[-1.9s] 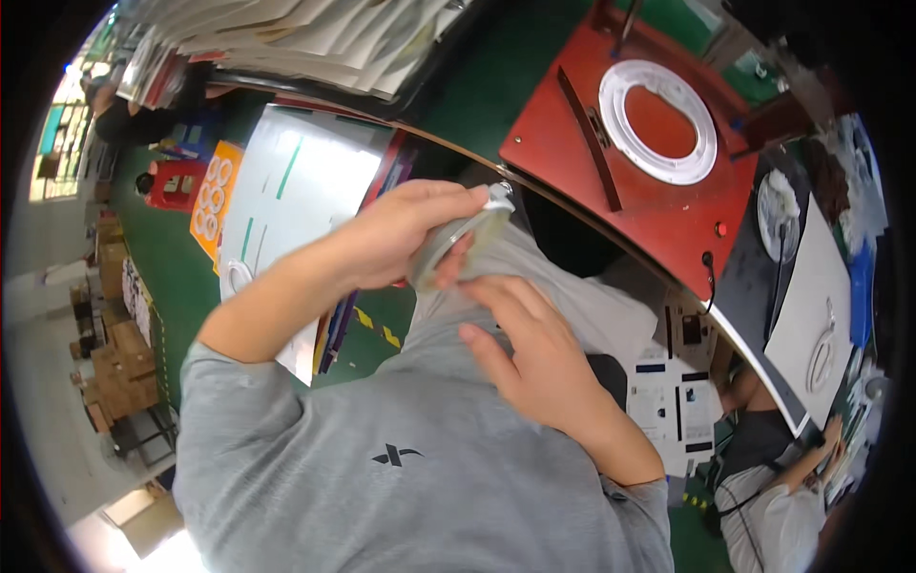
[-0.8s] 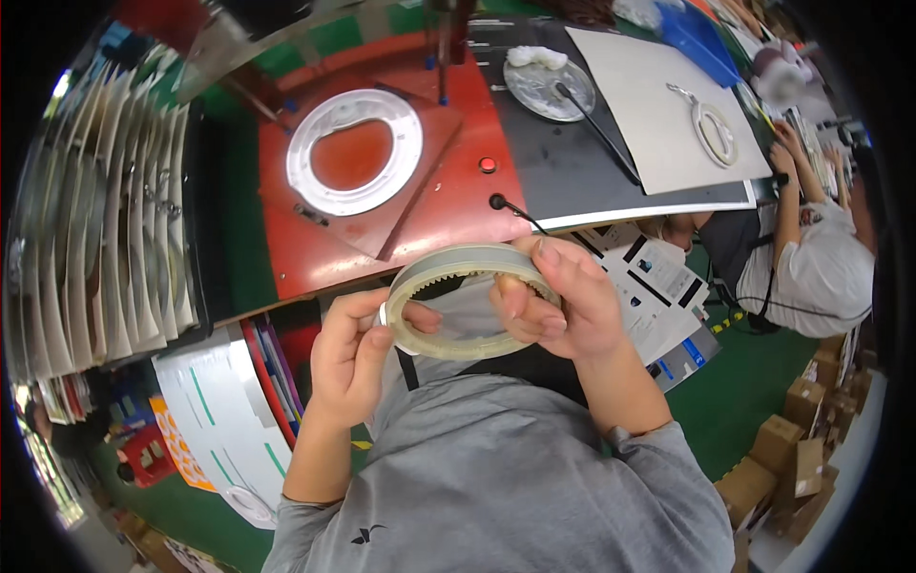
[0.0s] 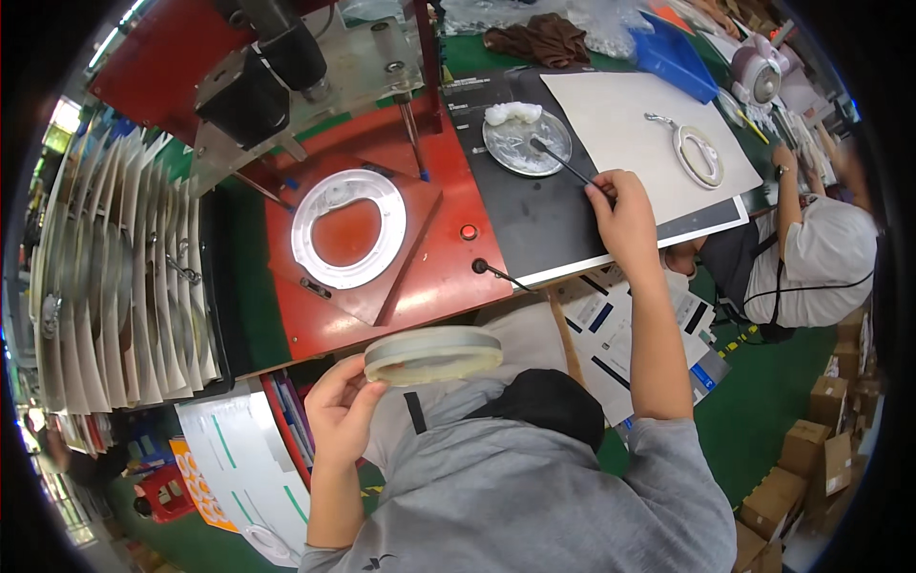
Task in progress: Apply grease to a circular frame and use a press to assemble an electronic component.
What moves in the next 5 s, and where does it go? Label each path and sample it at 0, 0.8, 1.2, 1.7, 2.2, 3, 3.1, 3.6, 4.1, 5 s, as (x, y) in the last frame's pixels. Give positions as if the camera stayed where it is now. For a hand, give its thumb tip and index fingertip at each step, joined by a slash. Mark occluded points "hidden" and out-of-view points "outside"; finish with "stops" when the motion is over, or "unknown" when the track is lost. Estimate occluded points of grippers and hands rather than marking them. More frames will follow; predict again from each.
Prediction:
translucent toothed ring frame: (434, 355) (423, 368) (431, 371) (429, 370) (457, 377) (471, 402) (484, 409) (427, 388) (440, 400) (484, 400)
black grease brush: (570, 169) (574, 148) (583, 161) (581, 193) (487, 304) (569, 365) (591, 389) (597, 172) (569, 169) (516, 149)
small metal clamp: hidden hidden hidden (336, 358) (352, 360) (406, 424) (392, 419) (334, 398) (354, 396) (415, 398)
left hand: (382, 384)/(373, 353) (368, 381)/(367, 353) (360, 371)/(364, 343) (347, 361)/(349, 328) (357, 355)/(361, 320) (401, 406)/(410, 377) (414, 419)/(434, 400) (335, 392)/(341, 365) (356, 396)/(366, 374) (423, 403)/(422, 376)
right hand: (591, 187)/(599, 181) (594, 162)/(596, 157) (599, 175)/(599, 170) (616, 212)/(603, 206) (584, 301)/(566, 278) (671, 368)/(636, 334) (668, 383)/(644, 361) (615, 190)/(611, 176) (584, 196)/(592, 166) (511, 177)/(546, 79)

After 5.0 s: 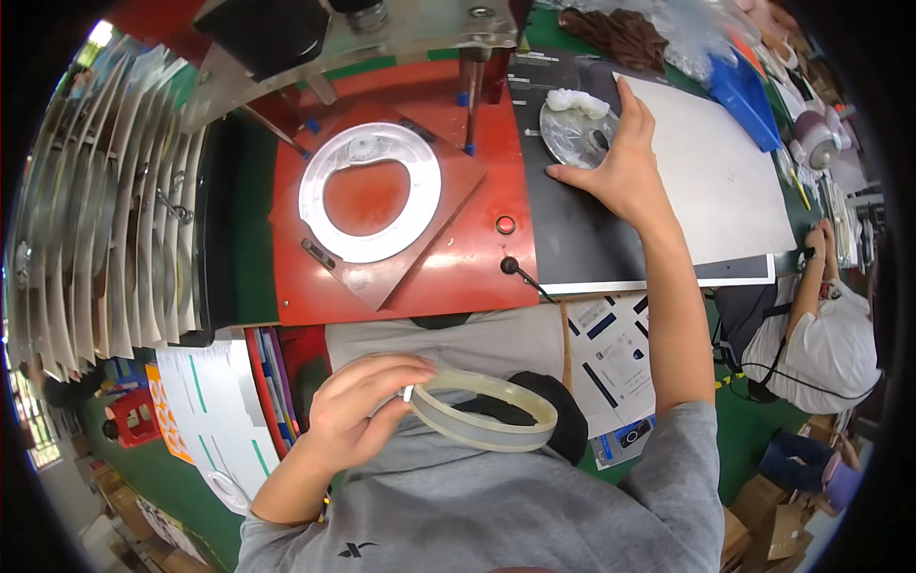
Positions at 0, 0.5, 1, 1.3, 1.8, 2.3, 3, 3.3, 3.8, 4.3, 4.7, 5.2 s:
translucent toothed ring frame: (481, 410) (483, 406) (566, 419) (621, 366) (616, 322) (613, 314) (610, 315) (610, 320) (614, 322) (624, 424) (418, 355) (368, 279)
round metal grease dish: (580, 130) (582, 121) (586, 123) (584, 122) (595, 113) (561, 99) (557, 101) (559, 101) (558, 99) (559, 110) stops
small metal clamp: (408, 393) (417, 392) (541, 412) hidden hidden hidden hidden hidden hidden (581, 408) (314, 344) (300, 307)
left hand: (415, 399)/(421, 371) (419, 401)/(427, 370) (522, 415)/(543, 389) (586, 363)/(587, 341) (585, 337)/(579, 310) (584, 336)/(580, 313) (584, 337)/(577, 315) (581, 338)/(577, 314) (579, 334)/(577, 313) (564, 415)/(588, 386) (339, 360)/(323, 317) (309, 324)/(300, 287)
right hand: (558, 168)/(625, 78) (568, 153)/(638, 77) (571, 154)/(642, 79) (567, 154)/(638, 78) (585, 144)/(640, 74) (551, 135)/(604, 48) (538, 136)/(600, 48) (538, 136)/(603, 55) (534, 136)/(606, 61) (720, 180)/(705, 174) (661, 200)/(649, 185) (441, 414)/(444, 400)

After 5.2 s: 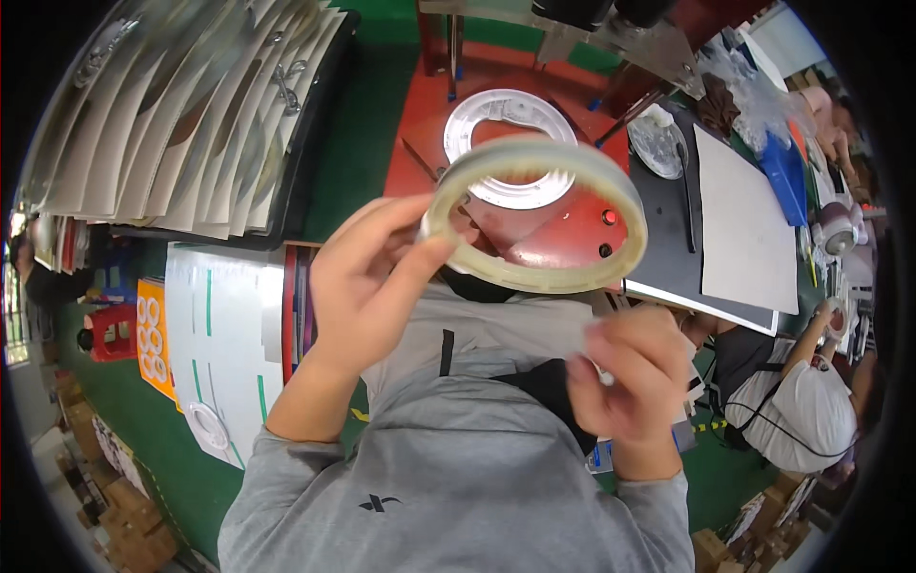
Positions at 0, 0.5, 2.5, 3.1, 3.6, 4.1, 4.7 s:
translucent toothed ring frame: (535, 213) (529, 140) (508, 124) (520, 122) stops
small metal clamp: (425, 225) (466, 139) hidden (457, 198) (457, 198) (457, 198) hidden
left hand: (441, 242)/(444, 202) (492, 136)/(467, 131) (533, 163)/(520, 121) (387, 167)/(385, 152) (360, 176)/(362, 155) (412, 228)/(408, 112) (504, 188)/(503, 171)
right hand: (562, 355)/(592, 332) (504, 191)/(520, 167) (797, 103)/(800, 89) (610, 249)/(622, 210) (594, 264)/(614, 217) (395, 392)/(412, 235) (548, 176)/(544, 153)

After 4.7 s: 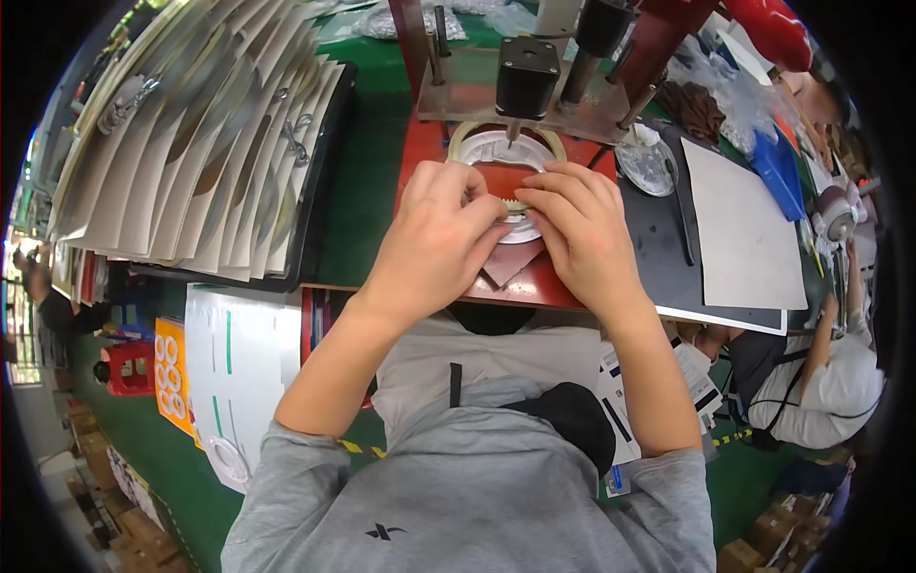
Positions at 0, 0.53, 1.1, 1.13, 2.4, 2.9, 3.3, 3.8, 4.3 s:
translucent toothed ring frame: (507, 165) (510, 165) (508, 164) (509, 165) (503, 183) (505, 187) (503, 183) stops
left hand: (497, 230)/(494, 214) (468, 229)/(471, 219) (469, 233)/(467, 224) (468, 238)/(468, 226) (449, 222)/(449, 202) (473, 180)/(466, 160) (460, 162)/(463, 145) (455, 169)/(460, 155) (463, 174)/(455, 147)
right hand: (537, 213)/(531, 192) (530, 215)/(520, 197) (529, 214)/(522, 194) (529, 214)/(522, 195) (504, 231)/(502, 215) (501, 231)/(502, 216) (503, 230)/(495, 208) (500, 173)/(533, 142) (513, 198)/(539, 139)

